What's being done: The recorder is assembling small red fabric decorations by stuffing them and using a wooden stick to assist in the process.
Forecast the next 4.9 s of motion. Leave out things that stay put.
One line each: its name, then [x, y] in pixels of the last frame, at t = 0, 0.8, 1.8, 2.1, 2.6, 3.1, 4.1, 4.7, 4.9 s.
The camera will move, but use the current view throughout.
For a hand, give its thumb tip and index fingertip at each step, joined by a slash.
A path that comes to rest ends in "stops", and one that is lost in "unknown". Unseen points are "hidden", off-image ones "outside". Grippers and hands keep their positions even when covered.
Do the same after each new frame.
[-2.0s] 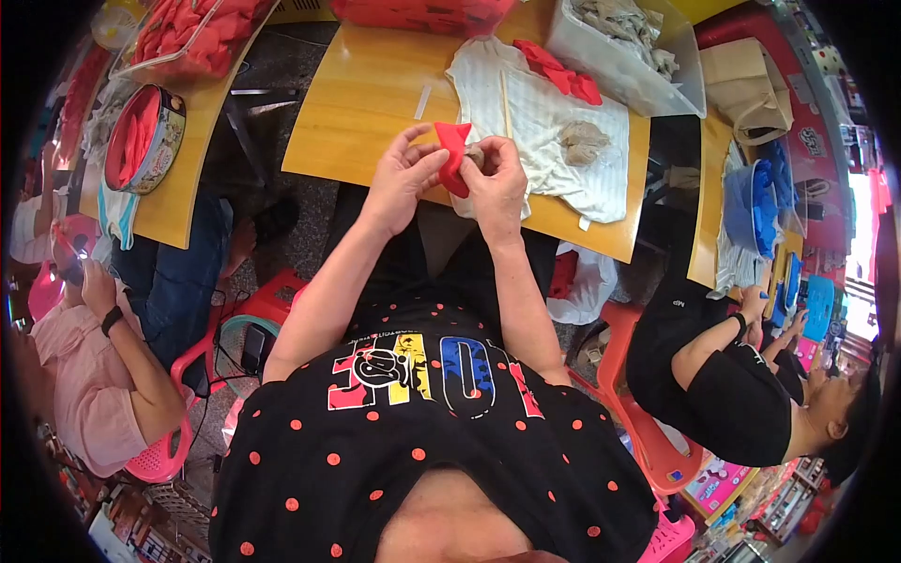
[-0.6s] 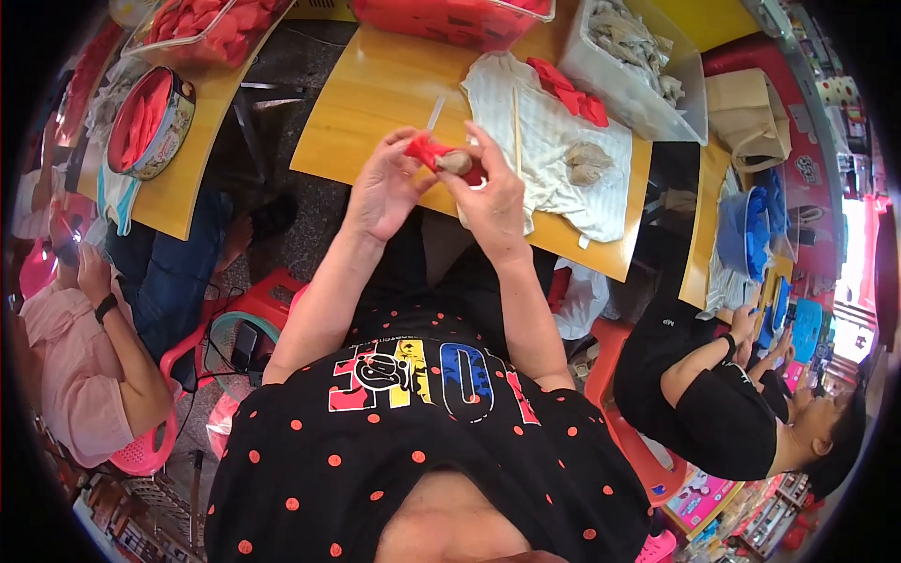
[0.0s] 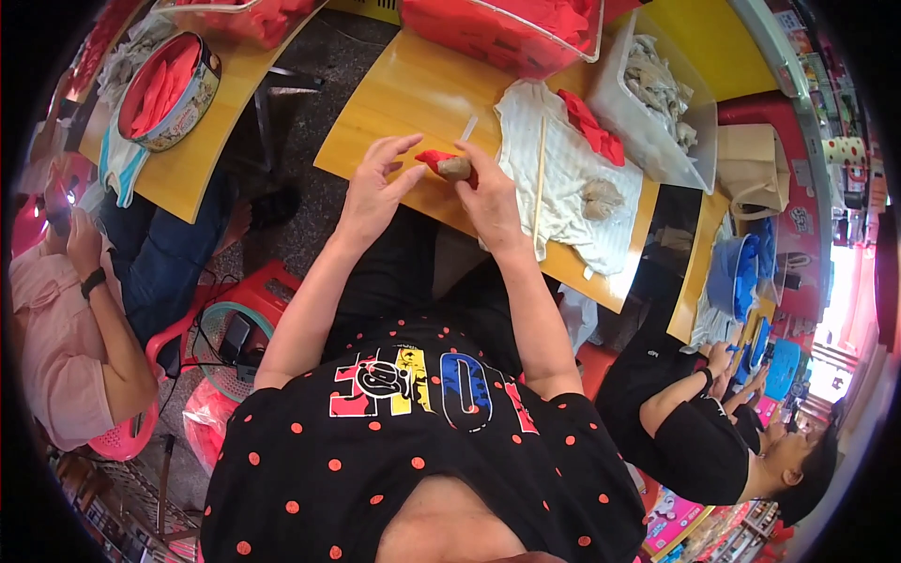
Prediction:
red fabric pouch with beige stuffing: [446, 166] [441, 182] [430, 182] [429, 183] [434, 182] [449, 172] [456, 178] [432, 234] [431, 249]
left hand: [416, 161]/[417, 136] [433, 172]/[440, 166] [431, 173]/[431, 143] [431, 177]/[434, 146] [432, 175]/[441, 152] [425, 153]/[432, 148] [416, 177]/[429, 165] [425, 216]/[441, 212] [413, 226]/[434, 223]
right hand: [459, 176]/[461, 143] [456, 189]/[454, 176] [455, 184]/[452, 172] [447, 193]/[447, 187] [447, 189]/[451, 183] [453, 190]/[467, 169] [461, 201]/[471, 185] [429, 261]/[441, 237] [432, 267]/[444, 244]

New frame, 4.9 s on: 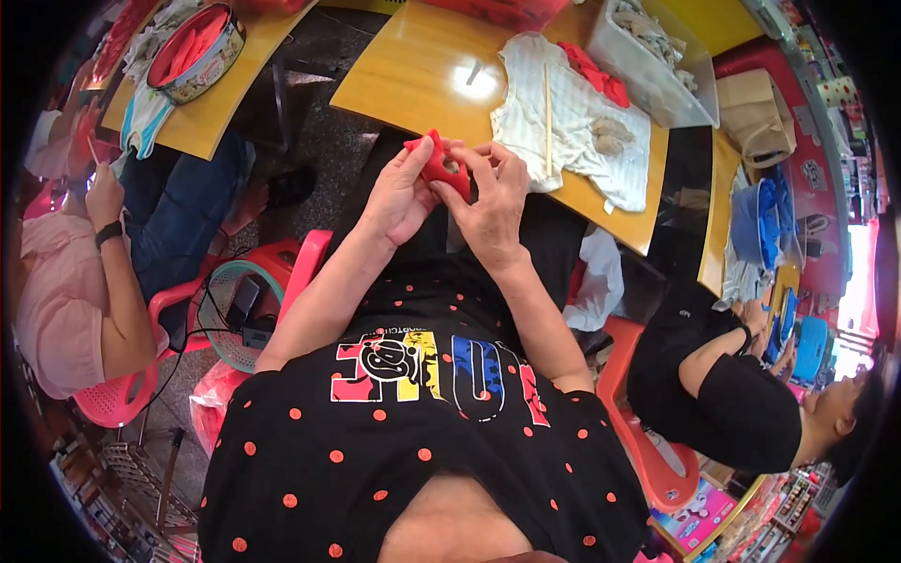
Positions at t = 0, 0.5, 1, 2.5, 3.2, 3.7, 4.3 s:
red fabric pouch with beige stuffing: [443, 166] [438, 172] [475, 88] [449, 116] [416, 153] [468, 116] [420, 147]
left hand: [425, 141]/[446, 142] [407, 136]/[440, 131] [420, 168]/[439, 179] [388, 139]/[410, 152] [412, 159]/[415, 138] [394, 138]/[405, 143] [408, 148]/[415, 141]
right hand: [445, 186]/[457, 158] [427, 193]/[442, 165] [482, 83]/[471, 79] [460, 110]/[465, 107] [425, 165]/[434, 147] [477, 111]/[487, 111] [426, 141]/[430, 134]

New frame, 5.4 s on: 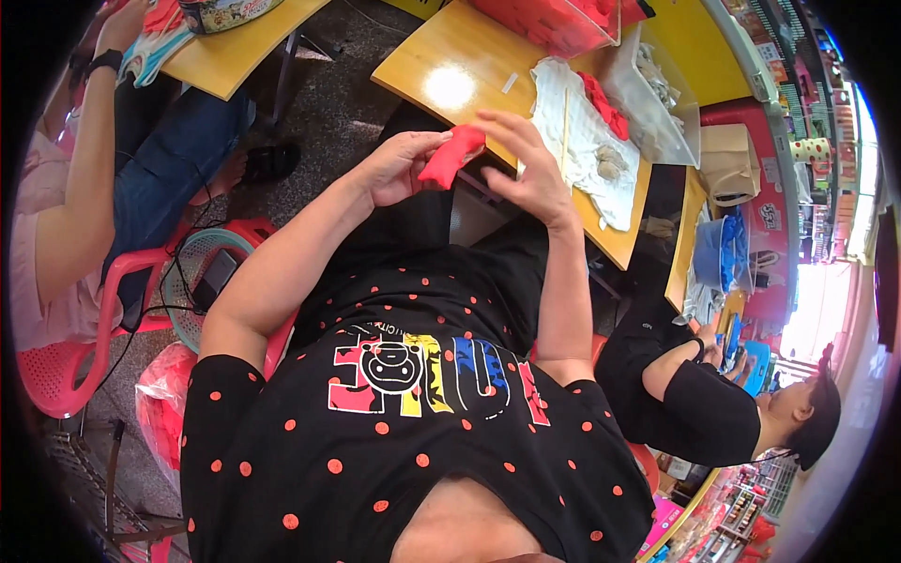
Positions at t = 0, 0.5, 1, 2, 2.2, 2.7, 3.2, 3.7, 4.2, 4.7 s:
red fabric pouch with beige stuffing: [452, 156] [509, 120] [465, 140] [497, 118] [473, 131] [464, 140] [457, 156] [454, 161] [446, 169] [459, 155]
left hand: [444, 131]/[460, 142] [441, 150]/[451, 158] [448, 122]/[451, 125] [419, 115]/[433, 136] [435, 112]/[447, 127] [448, 132]/[448, 127] [458, 146]/[460, 143] [459, 176]/[457, 160] [452, 148]/[472, 169] [446, 131]/[453, 132]
right hand: [490, 157]/[487, 121] [508, 119]/[517, 121] [474, 145]/[474, 141] [502, 120]/[508, 117] [484, 130]/[484, 125] [482, 150]/[479, 139] [480, 152]/[474, 143] [470, 162]/[468, 153] [475, 164]/[474, 142] [472, 152]/[472, 143]

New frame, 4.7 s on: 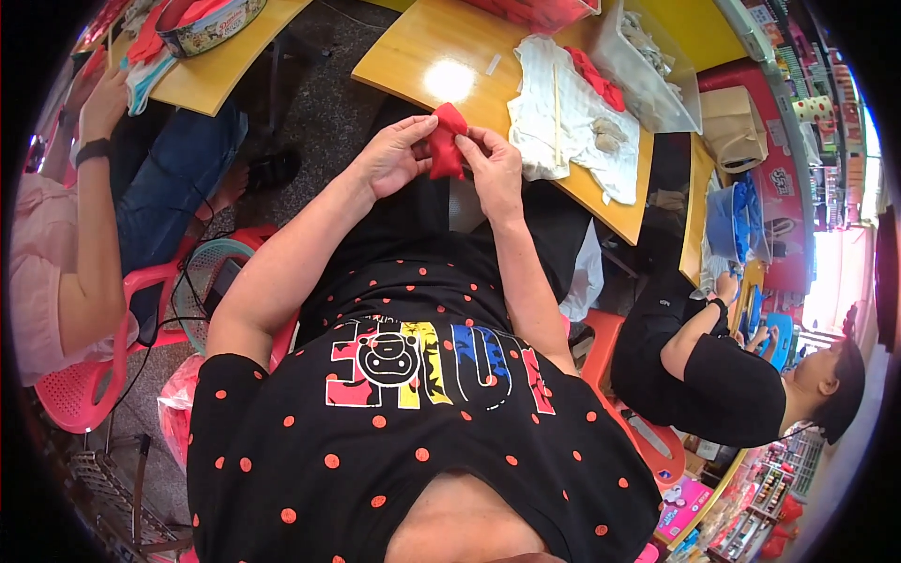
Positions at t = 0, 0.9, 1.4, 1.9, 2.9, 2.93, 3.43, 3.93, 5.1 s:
red fabric pouch with beige stuffing: [446, 142] [439, 151] [614, 254] hidden hidden hidden hidden hidden hidden
empty red fabric pouch: [597, 80] [597, 80] [597, 80] [597, 80] [597, 80] [599, 81] [603, 84] [473, 146] [471, 165]
left hand: [430, 120]/[438, 120] [435, 129]/[441, 129] [420, 126]/[436, 136] [408, 133]/[422, 134] [440, 162]/[442, 170] [441, 163]/[443, 171] [451, 167]/[452, 173] [478, 138]/[484, 132] [470, 155]/[475, 146]
right hand: [459, 138]/[459, 129] [447, 147]/[446, 141] [611, 253]/[607, 247] [567, 274]/[564, 276] [614, 103]/[614, 98] [609, 94]/[611, 89] [603, 95]/[609, 89] [498, 160]/[487, 153] [487, 168]/[484, 164]

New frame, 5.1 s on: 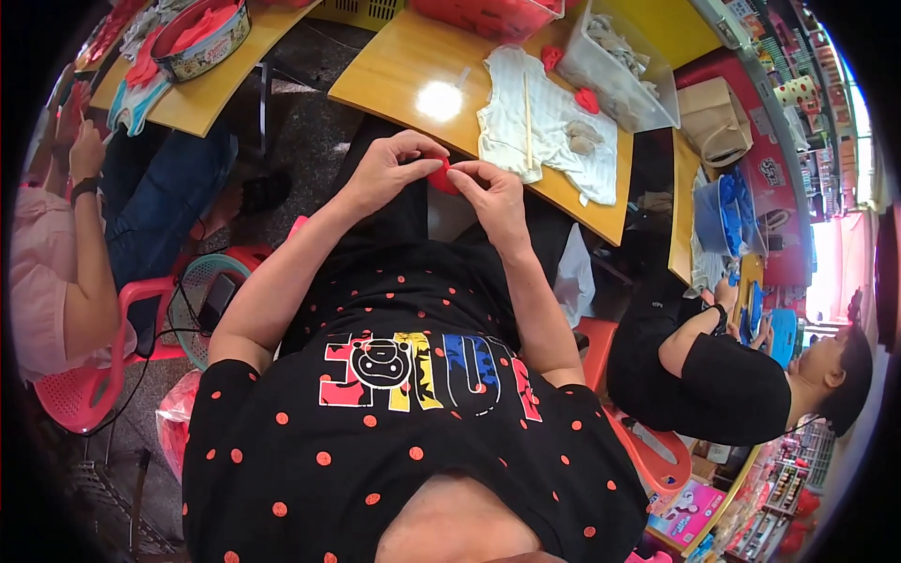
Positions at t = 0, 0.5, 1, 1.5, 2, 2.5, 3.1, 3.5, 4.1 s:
empty red fabric pouch: [442, 175] [446, 189] [437, 173] [403, 152] [387, 133] [403, 146] [404, 132] stops
wooden stick: [528, 120] [528, 120] [528, 120] [533, 109] [435, 166] [433, 183] [422, 177] [420, 178] [426, 170]
left hand: [437, 163]/[442, 154] [430, 156]/[443, 162] [426, 156]/[430, 153] [397, 134]/[409, 133] [373, 118]/[383, 116] [416, 145]/[410, 126] [401, 126]/[406, 120] [403, 129]/[404, 122] [394, 121]/[402, 118]
right hand: [455, 175]/[453, 172] [470, 166]/[465, 152] [522, 127]/[526, 118] [536, 126]/[540, 118] [469, 196]/[467, 186] [452, 198]/[449, 189] [436, 192]/[425, 192] [432, 190]/[422, 190] [439, 185]/[427, 185]

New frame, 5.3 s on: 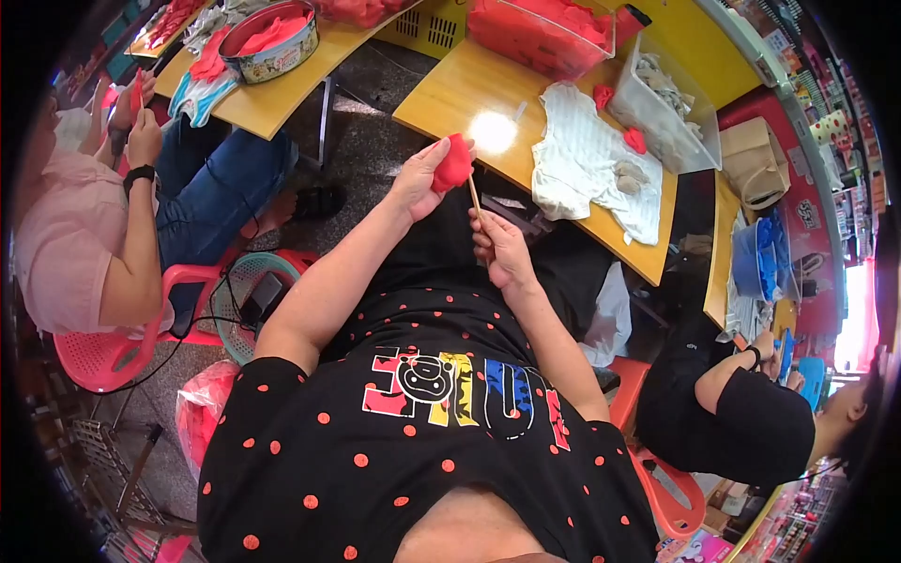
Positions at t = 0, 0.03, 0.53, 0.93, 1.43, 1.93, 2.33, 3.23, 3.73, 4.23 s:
empty red fabric pouch: [453, 163] [451, 163] [457, 157] [458, 165] [453, 171] [451, 167] [450, 163] [437, 156] [438, 152] [458, 168]
wooden stick: [474, 197] [473, 198] [481, 193] [483, 198] [480, 198] [470, 204] [469, 204] [480, 178] [477, 187] [480, 200]
left hand: [445, 140]/[461, 140] [443, 138]/[458, 137] [446, 140]/[460, 142] [452, 146]/[461, 151] [446, 149]/[454, 155] [440, 138]/[457, 143] [438, 137]/[454, 141] [422, 135]/[439, 136] [420, 131]/[435, 130] [444, 147]/[451, 143]
right hand: [483, 213]/[471, 212] [481, 214]/[470, 213] [489, 208]/[477, 210] [488, 210]/[478, 210] [490, 211]/[480, 213] [477, 213]/[466, 221] [477, 215]/[466, 222] [488, 208]/[479, 217] [505, 217]/[493, 226] [493, 213]/[480, 223]

